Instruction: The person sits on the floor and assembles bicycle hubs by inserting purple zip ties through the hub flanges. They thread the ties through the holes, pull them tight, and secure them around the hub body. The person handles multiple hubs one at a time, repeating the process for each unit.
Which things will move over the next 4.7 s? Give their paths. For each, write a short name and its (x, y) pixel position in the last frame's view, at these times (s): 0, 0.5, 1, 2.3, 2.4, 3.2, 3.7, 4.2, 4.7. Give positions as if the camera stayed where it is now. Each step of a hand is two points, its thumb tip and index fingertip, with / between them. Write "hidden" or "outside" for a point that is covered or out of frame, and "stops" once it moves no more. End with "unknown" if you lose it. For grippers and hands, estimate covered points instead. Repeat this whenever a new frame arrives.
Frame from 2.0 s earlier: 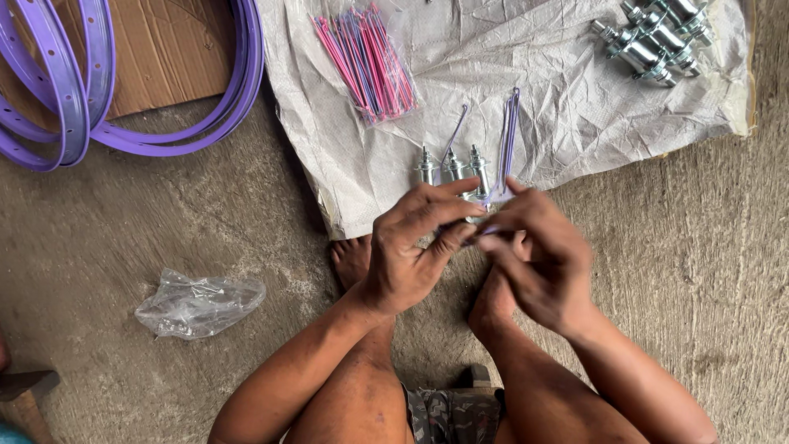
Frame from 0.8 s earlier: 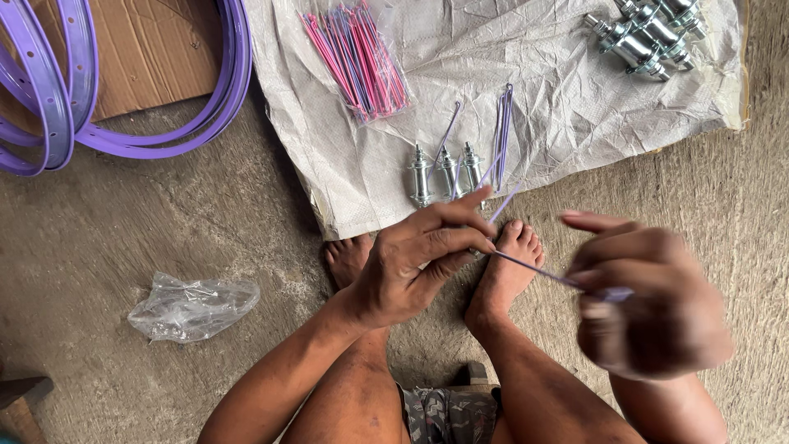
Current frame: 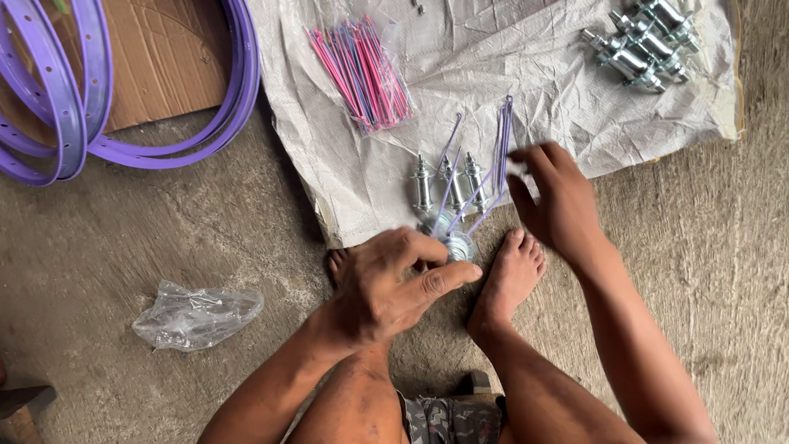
silver bicycle hub with purple spokes: (452, 242) (438, 230) (434, 214) (445, 215) (448, 215) (432, 205) (416, 194) (402, 181) (403, 188)
purple spoke: hidden (519, 139) (516, 199) (488, 245) (483, 244) (452, 234) (449, 225) hidden hidden
purple spoke: hidden hidden hidden hidden hidden (483, 149) (501, 143) (538, 214) (544, 252)
left hand: (457, 274)/(477, 264) (437, 266)/(449, 248) (433, 237)/(436, 216) (451, 237)/(457, 219) (449, 236)/(457, 218) (444, 224)/(440, 201) (421, 205)/(413, 185) (419, 199)/(399, 182) (423, 199)/(399, 183)
right hand: (508, 180)/(512, 158) (491, 164)/(504, 170) (514, 237)/(522, 206) (484, 250)/(479, 227) (475, 249)/(479, 226) (511, 150)/(523, 145) (494, 160)/(506, 166) (525, 226)/(519, 213) (557, 254)/(548, 239)

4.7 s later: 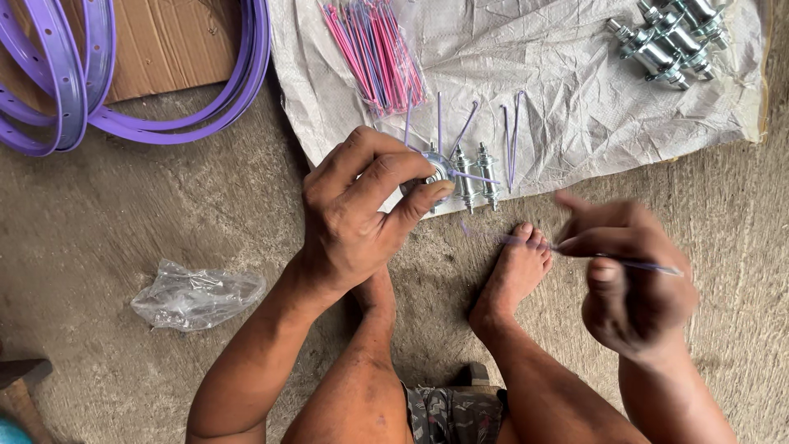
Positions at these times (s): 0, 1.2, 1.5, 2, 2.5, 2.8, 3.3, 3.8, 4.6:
silver bicycle hub with purple spokes: (430, 176) (450, 188) (459, 196) (470, 196) (471, 199) (465, 199) (444, 193) (431, 195) (465, 210)
purple spoke: (579, 252) (582, 262) (569, 252) (491, 227) hidden hidden hidden hidden hidden
left hand: (451, 188)/(427, 171) (472, 205)/(444, 187) (483, 218)/(460, 195) (490, 218)/(467, 198) (488, 223)/(467, 202) (485, 220)/(461, 199) (468, 213)/(442, 188) (456, 218)/(425, 196) (495, 252)/(469, 227)
right hand: (595, 254)/(583, 238) (505, 229)/(514, 214) (490, 229)/(501, 216) (491, 244)/(513, 208) (491, 235)/(480, 165) (472, 261)/(460, 169) (482, 239)/(474, 215) (477, 261)/(455, 246) (455, 262)/(447, 242)

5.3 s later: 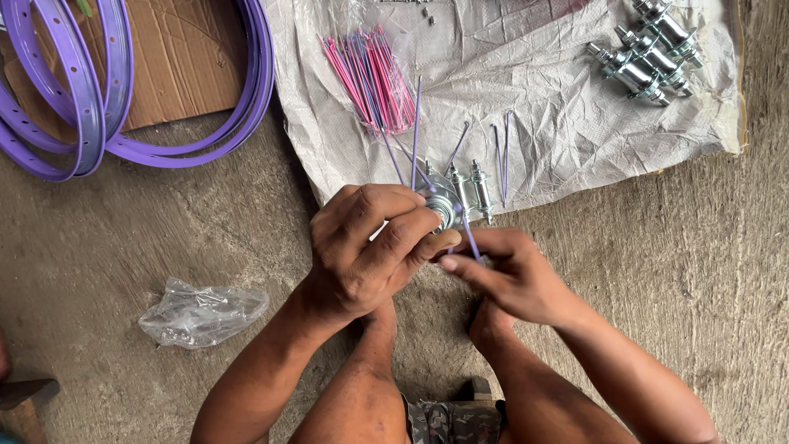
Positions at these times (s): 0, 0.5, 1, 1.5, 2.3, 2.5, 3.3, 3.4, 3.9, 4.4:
silver bicycle hub with purple spokes: (439, 211) (436, 205) (439, 206) (439, 211) (438, 210) (439, 210) (447, 215) (443, 207) (426, 201) (415, 196)
left hand: (460, 238)/(433, 215) (448, 232)/(426, 205) (447, 231)/(429, 205) (456, 239)/(440, 219) (462, 233)/(434, 211) (458, 235)/(433, 214) (470, 236)/(443, 216) (459, 232)/(436, 206) (447, 220)/(427, 195) (427, 217)/(409, 194)
right hand: (448, 268)/(440, 260) (476, 266)/(463, 266) (462, 258)/(449, 251) (451, 265)/(467, 248) (448, 252)/(460, 253) (455, 270)/(470, 271) (445, 249)/(465, 254) (453, 250)/(467, 252) (453, 248)/(461, 241) (475, 172)/(502, 145)

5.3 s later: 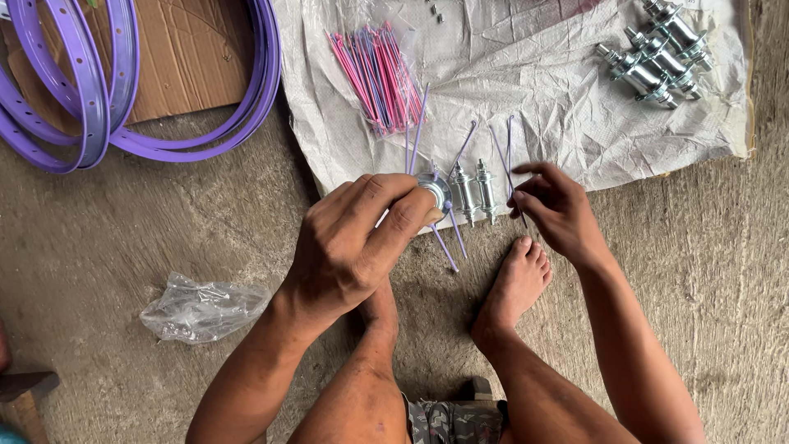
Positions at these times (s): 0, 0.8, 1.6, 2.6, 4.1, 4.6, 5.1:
silver bicycle hub with purple spokes: (433, 197) (432, 202) (442, 214) (441, 210) (429, 202) (439, 202) (449, 209)
purple spoke: (509, 179) (507, 222) (456, 284) (516, 287) hidden (605, 220) (554, 244)
left hand: (434, 216)/(427, 192) (415, 218)/(432, 194) (441, 218)/(441, 207) (450, 224)/(441, 209) (436, 226)/(443, 213) (440, 237)/(453, 213) (470, 246)/(480, 219)
right hand: (518, 196)/(512, 178) (553, 228)/(541, 227) (446, 286)/(460, 263) (460, 258)/(483, 239) (597, 228)/(576, 220) (520, 243)/(503, 220) (488, 243)/(495, 227)

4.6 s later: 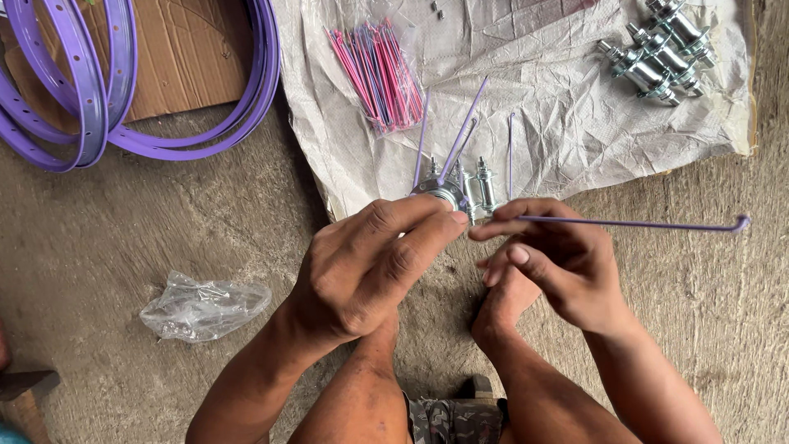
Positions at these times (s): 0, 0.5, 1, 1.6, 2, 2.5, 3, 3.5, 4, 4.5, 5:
silver bicycle hub with purple spokes: (441, 201) (451, 208) (454, 207) (450, 204) (444, 195) (442, 197) (427, 200) (448, 214) (454, 213) (467, 216) (482, 220)
purple spoke: (616, 223) (571, 248) (541, 271) hidden hidden hidden hidden hidden hidden hidden hidden
purple spoke: (510, 157) (510, 157) (510, 157) (510, 157) (509, 140) (509, 135) (554, 198) (538, 262) (508, 249) (476, 236) hidden
left hand: (442, 237)/(456, 213) (472, 246)/(482, 219) (473, 252)/(489, 221) (472, 246)/(485, 217) (461, 239)/(477, 211) (458, 238)/(474, 211) (444, 240)/(458, 212) (462, 257)/(475, 227) (470, 258)/(488, 224) (476, 255)/(497, 224) (505, 282)/(516, 238)
right hand: (522, 242)/(505, 219) (490, 242)/(497, 226) (488, 254)/(491, 223) (487, 168)/(505, 151) (494, 159)/(511, 154) (517, 169)/(523, 152) (597, 192)/(600, 184) (501, 239)/(509, 229) (481, 256)/(495, 227) (483, 246)/(497, 209) (475, 261)/(468, 195)

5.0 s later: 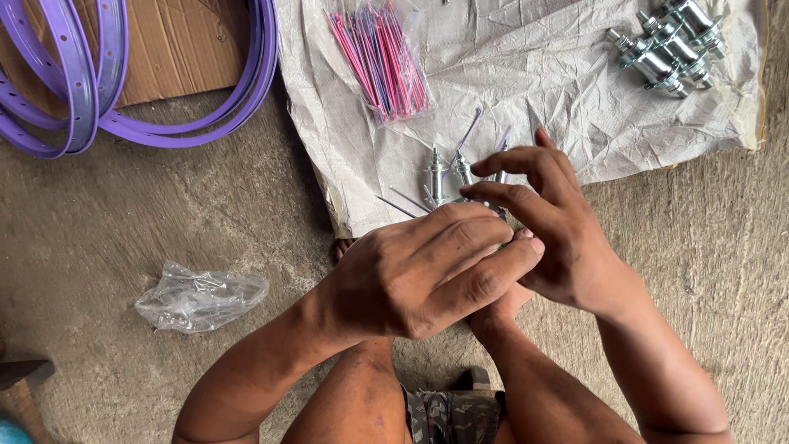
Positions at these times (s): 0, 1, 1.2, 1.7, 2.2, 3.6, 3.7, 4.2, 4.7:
silver bicycle hub with purple spokes: (493, 215) (439, 176) (436, 172) (440, 193) (407, 174) (394, 193) (385, 194) (352, 200) (327, 203)
purple spoke: (469, 132) (469, 132) (469, 132) (468, 141) (480, 147) hidden hidden hidden hidden
plastic bag of pink and purple spokes: (378, 63) (378, 63) (378, 63) (378, 63) (378, 63) (378, 63) (378, 63) (383, 94) (387, 150)
left hand: (516, 280)/(531, 234) (441, 206)/(438, 179) (422, 198)/(429, 171) (406, 217)/(429, 188) (377, 197)/(398, 171) (389, 209)/(394, 189) (378, 215)/(382, 193) (346, 221)/(347, 195) (314, 224)/(318, 195)
right hand: (482, 256)/(476, 188) (527, 136)/(544, 116) (485, 150)/(506, 147) (471, 118)/(464, 113) (518, 152)/(518, 143) (457, 158)/(448, 144) (422, 123)/(413, 88) (401, 159)/(389, 143) (387, 198)/(392, 194)

